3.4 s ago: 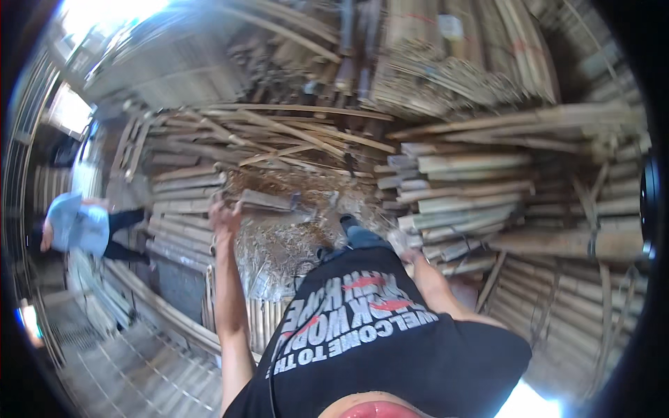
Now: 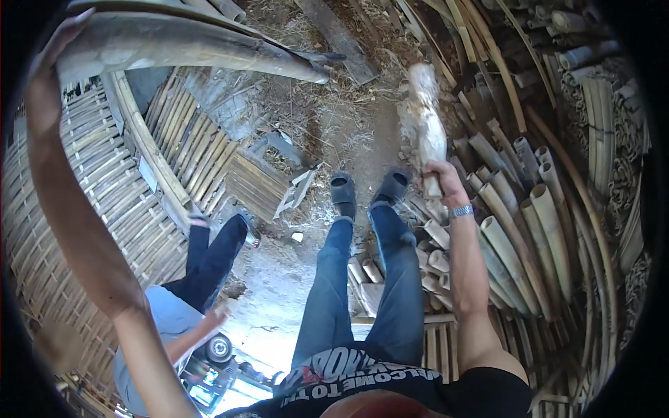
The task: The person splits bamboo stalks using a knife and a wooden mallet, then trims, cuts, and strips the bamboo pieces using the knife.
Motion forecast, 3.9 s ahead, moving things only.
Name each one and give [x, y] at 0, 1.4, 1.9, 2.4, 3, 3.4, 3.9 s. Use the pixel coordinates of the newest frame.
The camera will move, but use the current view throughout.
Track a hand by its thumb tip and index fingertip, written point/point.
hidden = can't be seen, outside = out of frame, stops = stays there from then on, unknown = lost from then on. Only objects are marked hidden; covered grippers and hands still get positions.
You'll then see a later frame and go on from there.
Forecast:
thick bamboo stalk: [193, 44] [134, 123] [188, 122] [212, 121] [260, 111] [249, 131] [202, 65]
large dark knife: [322, 57] [322, 57] [310, 78] [319, 91] [347, 105] [339, 104] [320, 91]
wooden club mallet: [428, 123] [415, 81] [370, 19] stops
left hand: [73, 26]/[84, 7] [81, 154]/[70, 105] [73, 217]/[74, 188] [115, 243]/[109, 221] [115, 256]/[108, 219] [52, 272]/[63, 214] [71, 72]/[79, 50]
right hand: [424, 164]/[422, 168] [414, 122]/[435, 114] [339, 93]/[336, 81] [345, 104]/[351, 95] [366, 123]/[365, 109] [353, 119]/[358, 108] [342, 102]/[349, 100]

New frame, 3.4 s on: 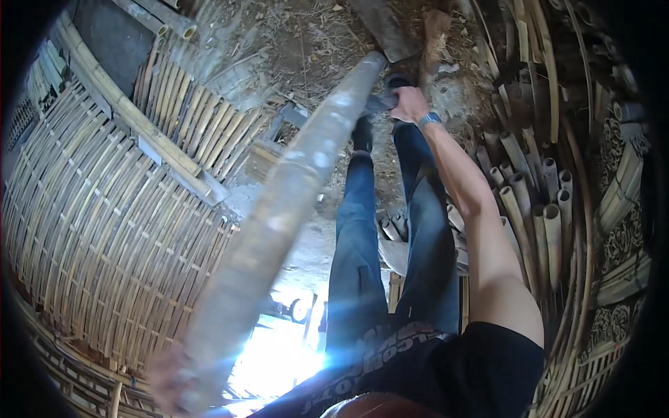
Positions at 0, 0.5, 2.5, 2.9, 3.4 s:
thick bamboo stalk: [293, 188] [214, 142] [219, 218] hidden hidden
large dark knife: [378, 102] [357, 90] [399, 125] [418, 154] [418, 154]
left hand: [193, 404]/[182, 377] [76, 300]/[41, 230] outside/[85, 338] unknown
right hand: [390, 109]/[395, 93] [380, 96]/[387, 88] [425, 151]/[433, 154] [408, 126]/[434, 33] unknown

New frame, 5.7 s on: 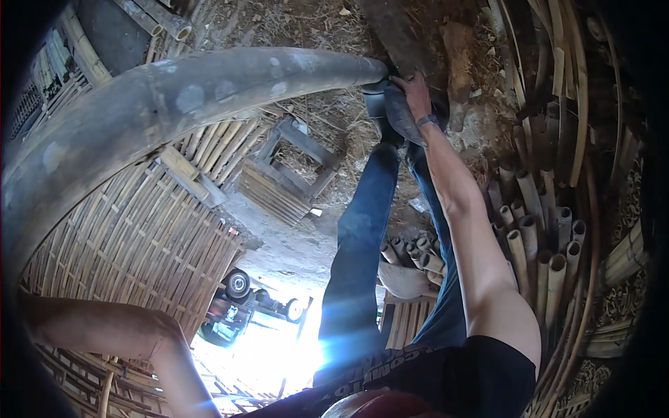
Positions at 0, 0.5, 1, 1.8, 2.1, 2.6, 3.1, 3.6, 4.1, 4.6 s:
large dark knife: [400, 113] [485, 96] hidden hidden hidden [464, 218] [400, 389] [425, 146] [318, 130] [284, 51]
right hand: [410, 85]/[400, 69] [467, 189]/[474, 177] unknown

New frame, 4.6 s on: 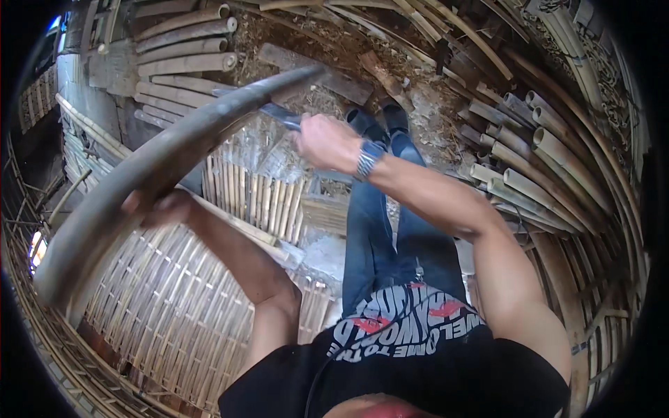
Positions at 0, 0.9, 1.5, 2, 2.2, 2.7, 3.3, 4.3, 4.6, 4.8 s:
thick bamboo stalk: [167, 152] [147, 114] [208, 56] [188, 116] [184, 134] [202, 147] [203, 112] [214, 100] [197, 115] [200, 110]
large dark knife: [274, 112] [244, 83] [296, 65] [267, 108] [256, 109] [276, 109] [293, 85] [295, 43] stops
wooden club mallet: [385, 78] [385, 78] [385, 78] [385, 78] [385, 78] [385, 78] [385, 78] [401, 74] [583, 101] [394, 37]
left hand: [127, 222]/[113, 204] [117, 130]/[101, 133] [208, 75]/[203, 62] [118, 152]/[116, 125] [118, 199]/[98, 183] [193, 159]/[183, 142] [180, 132]/[169, 115] [155, 138]/[149, 122] [176, 124]/[161, 119] [185, 110]/[166, 108]
right hand: [287, 137]/[303, 135] [260, 101]/[285, 113] [309, 81]/[321, 79] [288, 125]/[307, 122] [282, 127]/[302, 121] [293, 123]/[310, 125] [304, 99]/[324, 100] [405, 105]/[411, 101] [553, 89]/[544, 75] [408, 76]/[409, 74]

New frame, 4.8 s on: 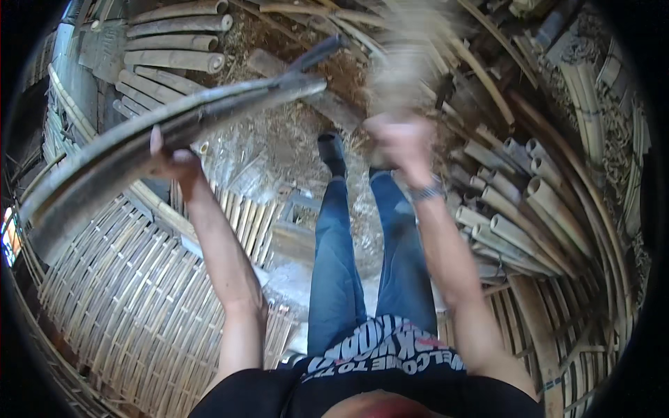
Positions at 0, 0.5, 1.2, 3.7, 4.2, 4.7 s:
thick bamboo stalk: [172, 131] [151, 154] [144, 143] [213, 160] hidden hidden
wooden club mallet: [406, 73] [614, 118] [514, 70] [380, 109] [410, 113] [310, 76]
left hand: [155, 130]/[136, 122] [143, 145]/[125, 143] [151, 143]/[136, 132] [105, 145]/[89, 101] unknown
right hand: [413, 120]/[415, 118] [569, 69]/[553, 55] [464, 59]/[456, 57] [344, 159]/[350, 145] [373, 187]/[393, 162] [293, 102]/[308, 98]

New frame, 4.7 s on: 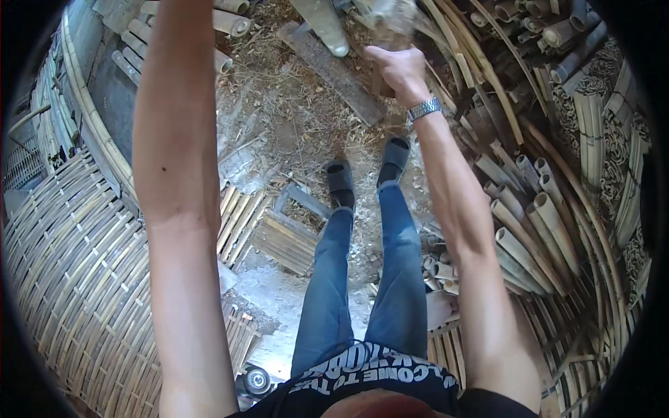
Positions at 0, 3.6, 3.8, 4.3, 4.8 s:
thick bamboo stalk: hidden [150, 139] [148, 161] [151, 210] [169, 244]
wooden club mallet: [392, 26] [435, 139] [441, 104] [364, 74] [364, 74]
right hand: [364, 46]/[374, 50] [424, 182]/[431, 180] [436, 151]/[447, 149] [223, 156]/[198, 125] [210, 175]/[190, 155]

